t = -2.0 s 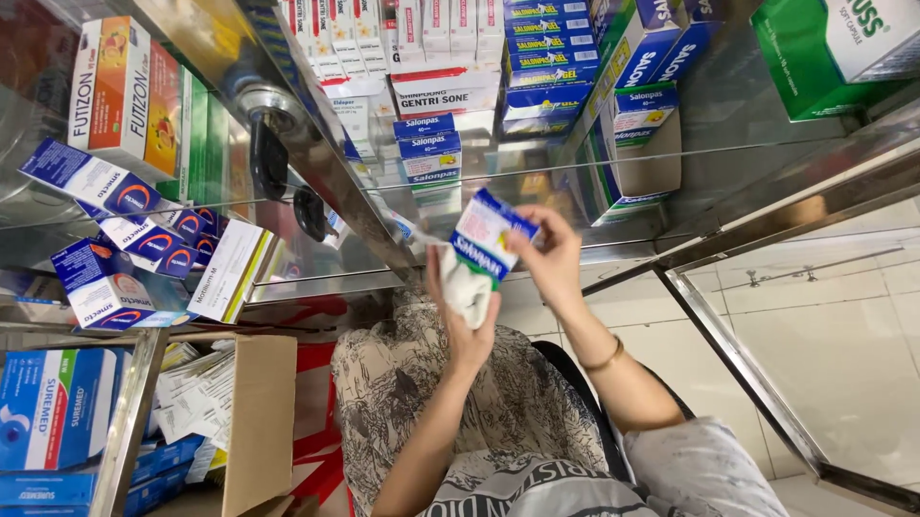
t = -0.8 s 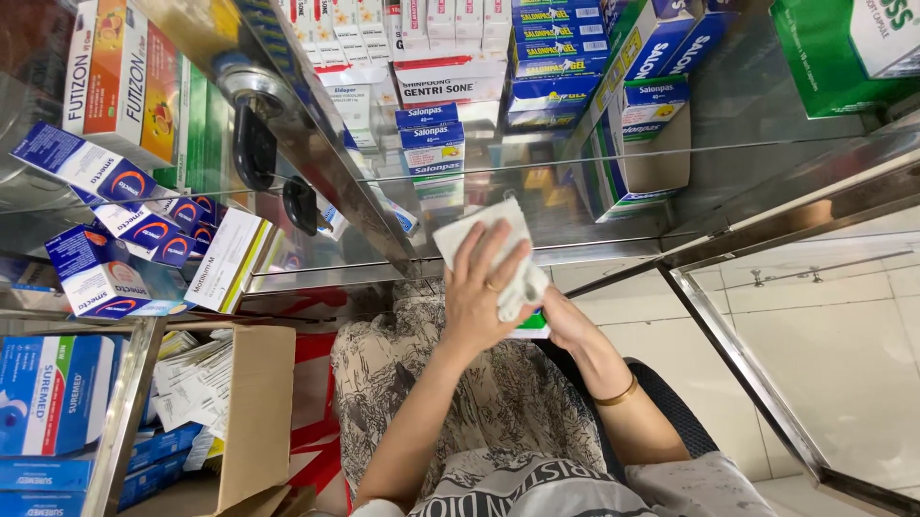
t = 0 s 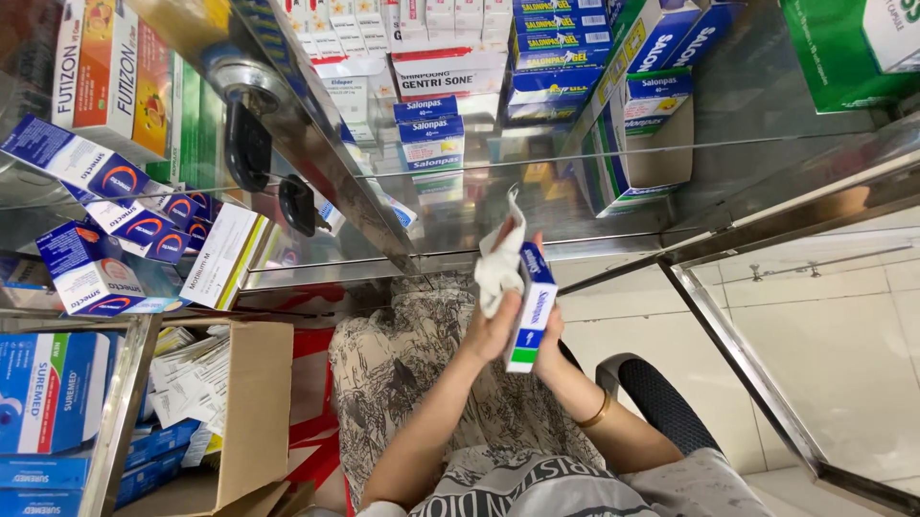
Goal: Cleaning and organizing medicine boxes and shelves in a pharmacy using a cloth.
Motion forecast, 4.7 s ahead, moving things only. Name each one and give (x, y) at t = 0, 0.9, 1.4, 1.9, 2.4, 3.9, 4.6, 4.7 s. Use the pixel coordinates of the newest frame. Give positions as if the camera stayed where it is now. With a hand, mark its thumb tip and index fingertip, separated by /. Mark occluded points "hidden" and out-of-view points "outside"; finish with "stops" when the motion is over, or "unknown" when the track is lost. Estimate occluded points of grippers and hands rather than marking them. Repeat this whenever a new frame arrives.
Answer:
white cloth: (499, 261) (528, 314) (526, 309) (531, 313) (517, 306) (490, 255) (502, 271) (491, 268)
blue, white and green Salonpas box: (532, 306) (547, 263) (687, 133) (653, 111) (659, 117) stops
blue, white and green Salonpas box: (433, 145) (433, 145) (433, 145) (433, 145) (433, 145) (518, 330) (525, 318) (524, 313)
left hand: (512, 294)/(519, 244) (541, 305)/(525, 274) (544, 315)/(526, 285) (546, 323)/(531, 293) (534, 315)/(515, 287) (545, 283)/(528, 233) (516, 283)/(496, 250) (511, 287)/(497, 255)
right hand: (560, 305)/(540, 238) (549, 265)/(568, 218) (637, 147)/(710, 110) (623, 134)/(682, 96) (506, 176)/(526, 121) (533, 254)/(500, 242) (533, 278)/(511, 268) (521, 291)/(511, 287)

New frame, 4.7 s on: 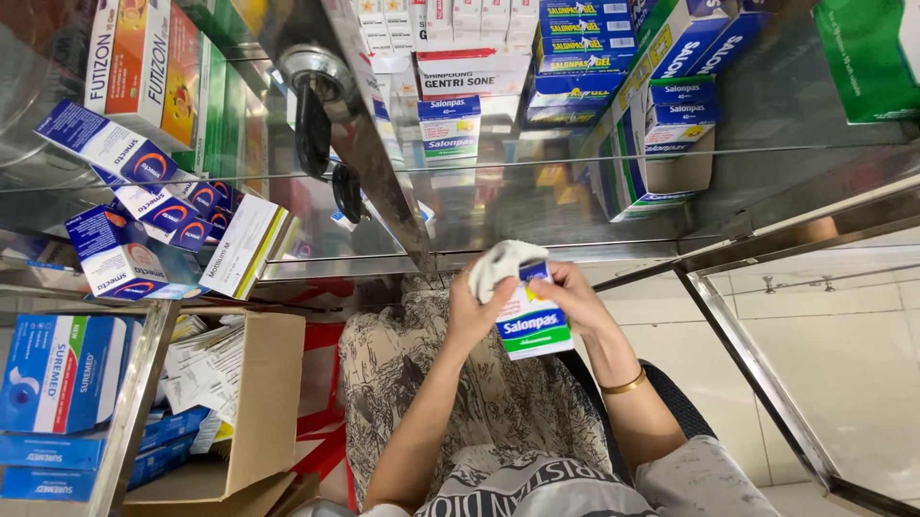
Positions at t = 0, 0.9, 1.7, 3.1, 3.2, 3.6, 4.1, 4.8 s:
white cloth: (499, 266) (537, 301) (501, 302) (505, 308) (500, 303) (468, 275) (536, 261) (515, 260)
blue, white and green Salonpas box: (530, 312) (575, 279) (713, 167) (689, 141) stops
blue, white and green Salonpas box: (450, 126) (450, 126) (450, 126) (450, 126) (450, 126) (515, 183) (497, 252) (555, 235)
left hand: (518, 285)/(505, 252) (573, 353)/(554, 280) (522, 302)/(504, 279) (523, 311)/(507, 284) (520, 309)/(501, 281) (484, 293)/(475, 276) (576, 321)/(554, 252) (555, 307)/(549, 247)
right hand: (527, 290)/(517, 286) (610, 236)/(571, 223) (663, 173)/(739, 147) (462, 146)/(499, 90) (458, 143)/(488, 90) (525, 169)/(522, 160) (574, 239)/(513, 247) (579, 244)/(529, 240)

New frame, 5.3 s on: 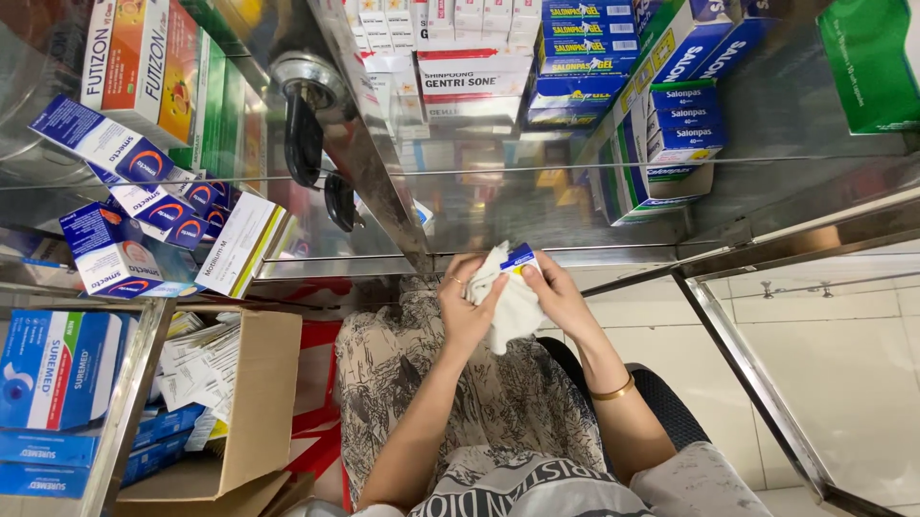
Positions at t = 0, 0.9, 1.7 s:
white cloth: (509, 303) (537, 339) (527, 314)
blue, white and green Salonpas box: (519, 261) (545, 273) (624, 227)
left hand: (505, 278)/(494, 256) (525, 298)/(529, 241) (535, 316)/(524, 306)
right hand: (526, 269)/(516, 258) (550, 290)/(543, 238) (621, 226)/(676, 190)

